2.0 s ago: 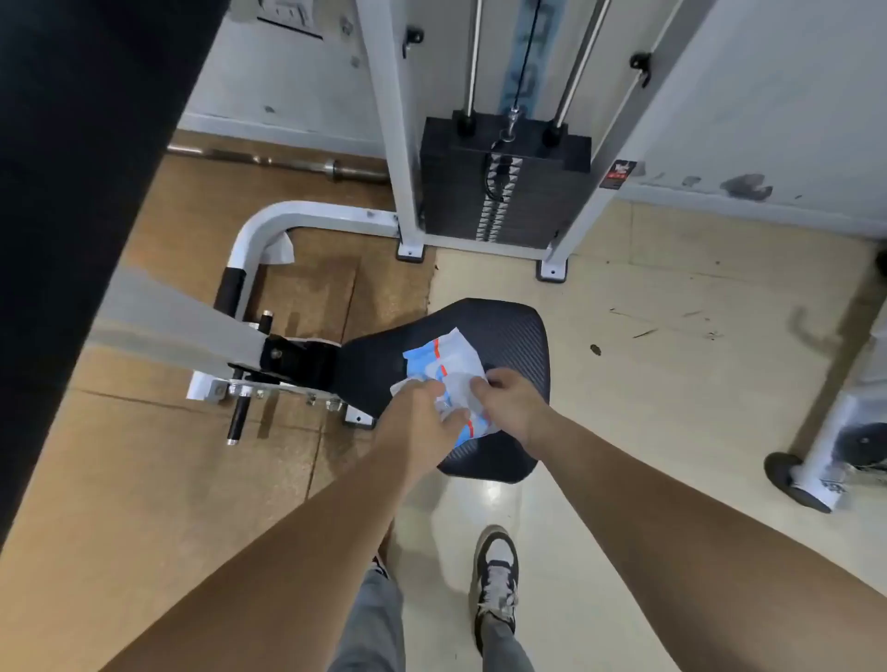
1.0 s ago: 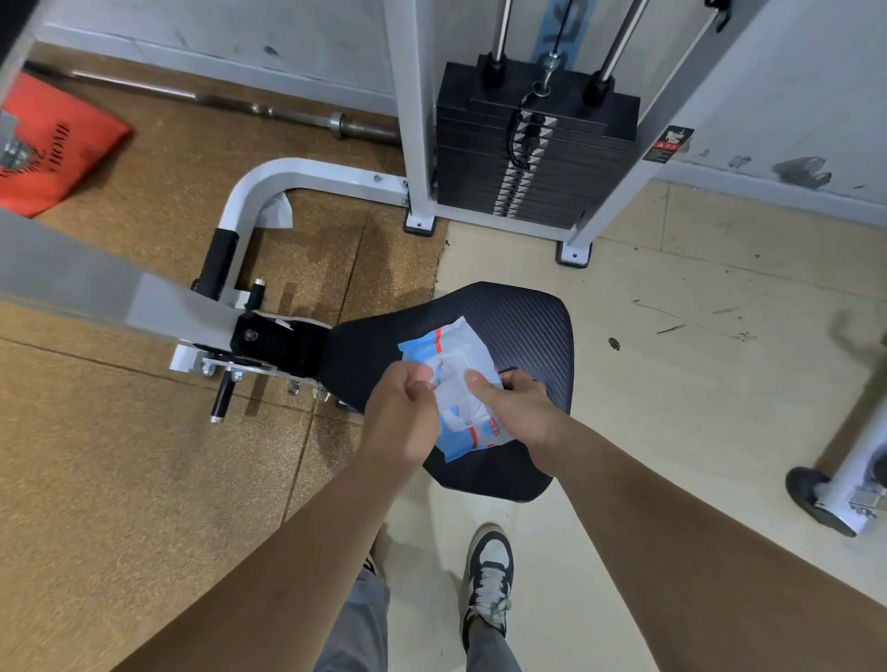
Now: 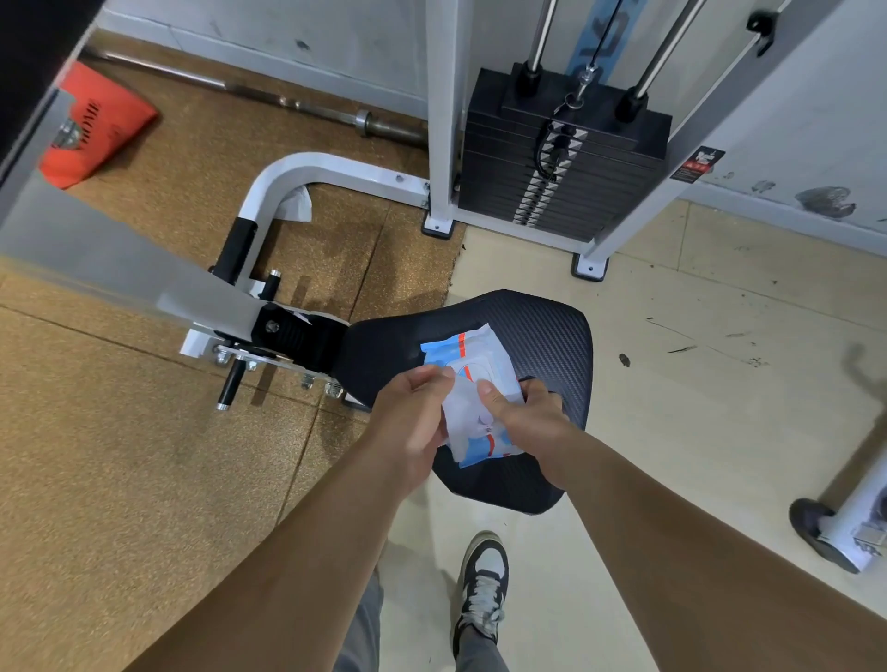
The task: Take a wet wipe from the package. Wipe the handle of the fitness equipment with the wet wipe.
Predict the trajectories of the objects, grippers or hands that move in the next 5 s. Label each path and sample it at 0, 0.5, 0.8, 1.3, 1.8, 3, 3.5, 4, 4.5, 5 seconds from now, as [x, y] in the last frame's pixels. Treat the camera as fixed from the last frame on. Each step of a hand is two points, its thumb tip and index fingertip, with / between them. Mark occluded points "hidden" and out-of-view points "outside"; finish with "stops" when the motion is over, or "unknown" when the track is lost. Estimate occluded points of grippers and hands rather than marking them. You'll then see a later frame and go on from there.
white wet wipe: hidden [444, 397] [430, 403] [558, 429] hidden hidden hidden hidden hidden hidden
left hand: [453, 378]/[446, 373] [475, 389]/[466, 387] [442, 373]/[438, 370] [629, 432]/[594, 367] unknown
right hand: [482, 380]/[510, 389] [483, 375]/[510, 387] [481, 371]/[505, 388] [619, 341]/[533, 368] unknown

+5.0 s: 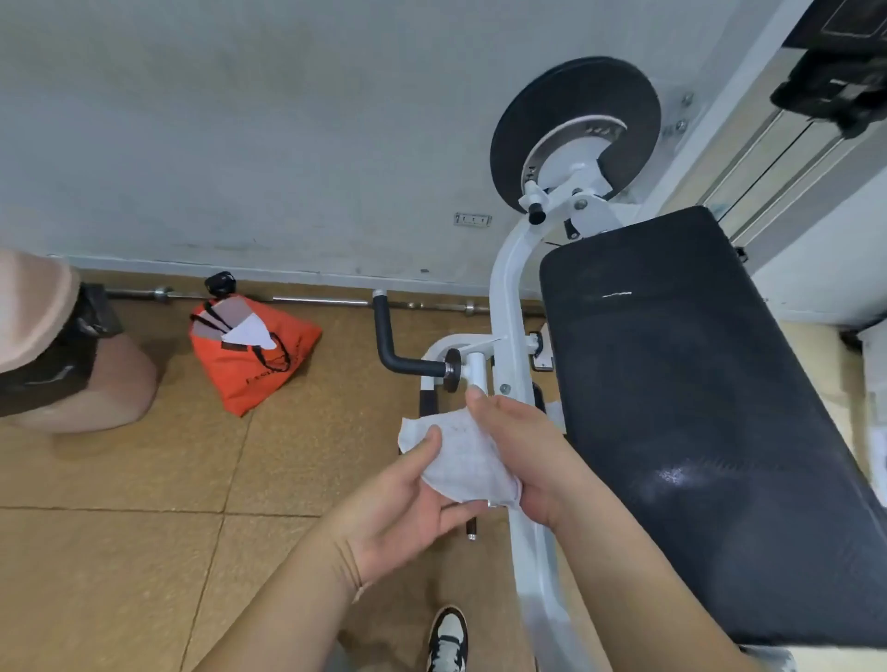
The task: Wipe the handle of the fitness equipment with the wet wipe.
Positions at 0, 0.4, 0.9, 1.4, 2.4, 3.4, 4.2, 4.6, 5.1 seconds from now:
white wet wipe: [464, 454] [391, 403] [442, 484] [433, 483] [416, 482] [424, 474] [438, 474] stops
left hand: [444, 429]/[479, 435] [400, 381]/[398, 395] [420, 504]/[433, 462] [452, 512]/[449, 440] [433, 491]/[422, 485] [433, 501]/[425, 490] [426, 475]/[431, 475] [415, 470]/[428, 463] [419, 474]/[423, 465]
right hand: [465, 390]/[455, 416] [510, 412]/[522, 419] [495, 435]/[530, 438] [496, 440]/[534, 437] stops

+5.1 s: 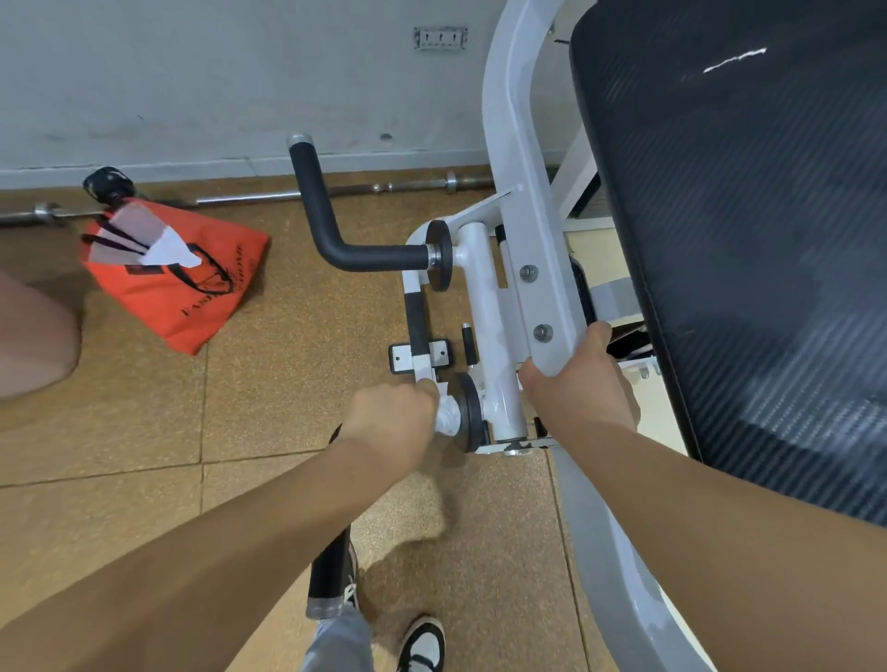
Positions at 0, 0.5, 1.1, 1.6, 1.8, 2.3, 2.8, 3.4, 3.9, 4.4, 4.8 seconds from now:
white wet wipe: [441, 413] [431, 413] [419, 415] [408, 434] [405, 445] [414, 413] [412, 419] [402, 425] [398, 438] [349, 453] [343, 527]
left hand: [410, 422]/[414, 407] [372, 427]/[395, 407] [377, 433]/[389, 407] [390, 472]/[385, 402] [409, 480]/[378, 402] [428, 448]/[408, 442] [384, 434]/[390, 419] [424, 459]/[403, 453] [423, 462]/[381, 397] [382, 455]/[367, 464] [362, 540]/[341, 540]
right hand: [531, 361]/[578, 344] [531, 360]/[581, 343] [534, 361]/[586, 339] [517, 367]/[581, 351] [531, 419]/[587, 419] [539, 418]/[581, 409] [538, 419]/[582, 409] [539, 417]/[582, 410] [540, 418]/[580, 411] [535, 425]/[573, 417] [534, 426]/[573, 415]

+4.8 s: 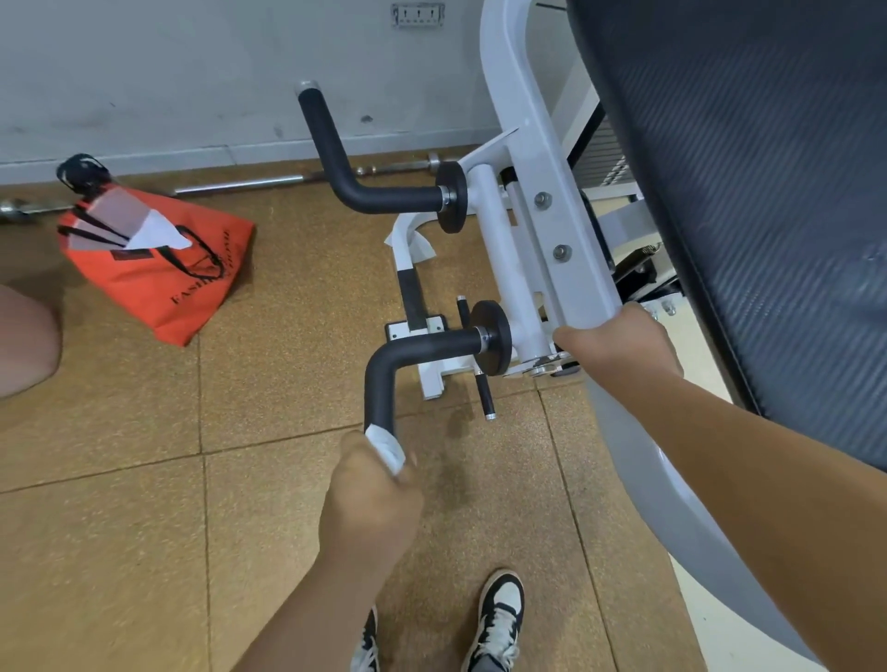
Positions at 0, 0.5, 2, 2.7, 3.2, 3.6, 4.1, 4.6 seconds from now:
white wet wipe: [385, 449] [388, 444] hidden [384, 433] [395, 459] [407, 440] [407, 394] [408, 406]
left hand: [406, 458]/[384, 462] [408, 440]/[385, 445] [389, 426]/[387, 423] [403, 439]/[390, 447] [419, 442]/[415, 456] [394, 429]/[395, 426] [395, 393]/[390, 388] [395, 394]/[391, 398]

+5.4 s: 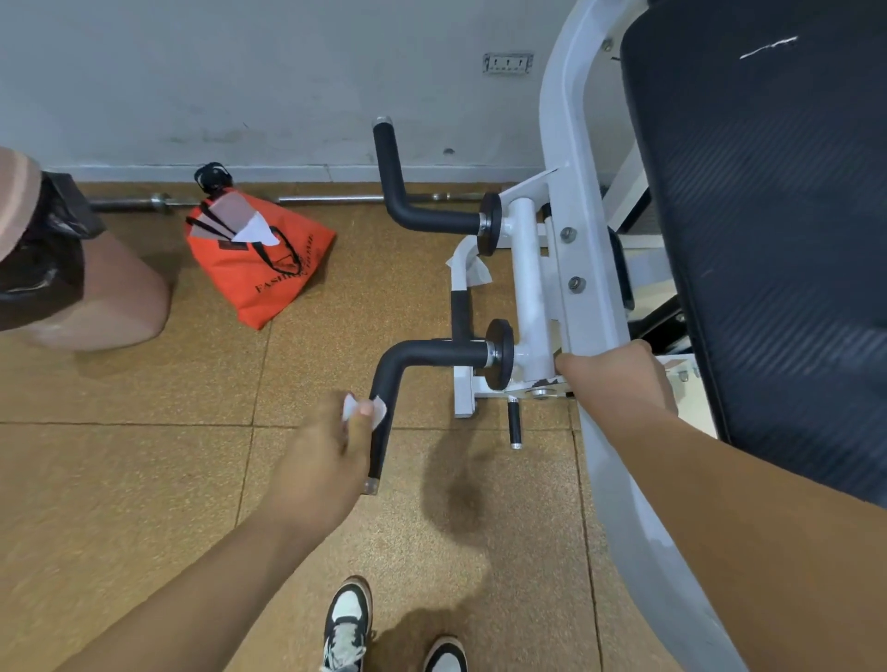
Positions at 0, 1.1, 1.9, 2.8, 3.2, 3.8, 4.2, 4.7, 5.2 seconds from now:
white wet wipe: [363, 410] [470, 356] [374, 431] [338, 352] [147, 104] [303, 32] [412, 111] [446, 171] [458, 190]
left hand: [371, 401]/[370, 421] [468, 368]/[446, 364] [389, 447]/[381, 466] [352, 376]/[387, 369] [142, 68]/[154, 78] outside [393, 48]/[395, 75] [427, 141]/[430, 145] [448, 181]/[460, 177]
right hand: [562, 357]/[605, 361] [568, 364]/[607, 361] [567, 363]/[606, 368] [389, 351]/[373, 368] [160, 190]/[193, 212] [369, 37]/[351, 38] [499, 72]/[480, 97] [477, 182]/[473, 187] [478, 190]/[480, 200]

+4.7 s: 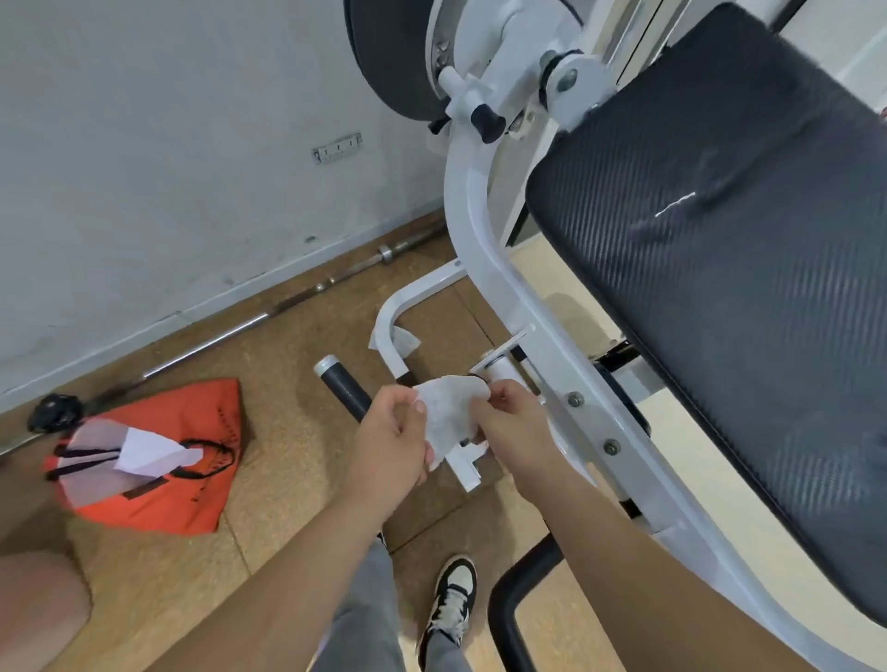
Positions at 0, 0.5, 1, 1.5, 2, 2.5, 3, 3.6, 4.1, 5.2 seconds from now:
white wet wipe: [449, 412] [452, 402] [447, 464] [453, 452] [459, 440] [463, 423] [467, 404] hidden hidden hidden
left hand: [417, 396]/[424, 401] [448, 411]/[452, 396] [473, 425]/[456, 424] [459, 421]/[450, 422] [498, 439]/[474, 438] [481, 425]/[465, 416] [474, 436]/[462, 403] [446, 430]/[456, 410] [448, 428]/[452, 410] [458, 427]/[454, 420]
right hand: [477, 400]/[478, 408] [466, 386]/[467, 389] [545, 380]/[573, 350] stops

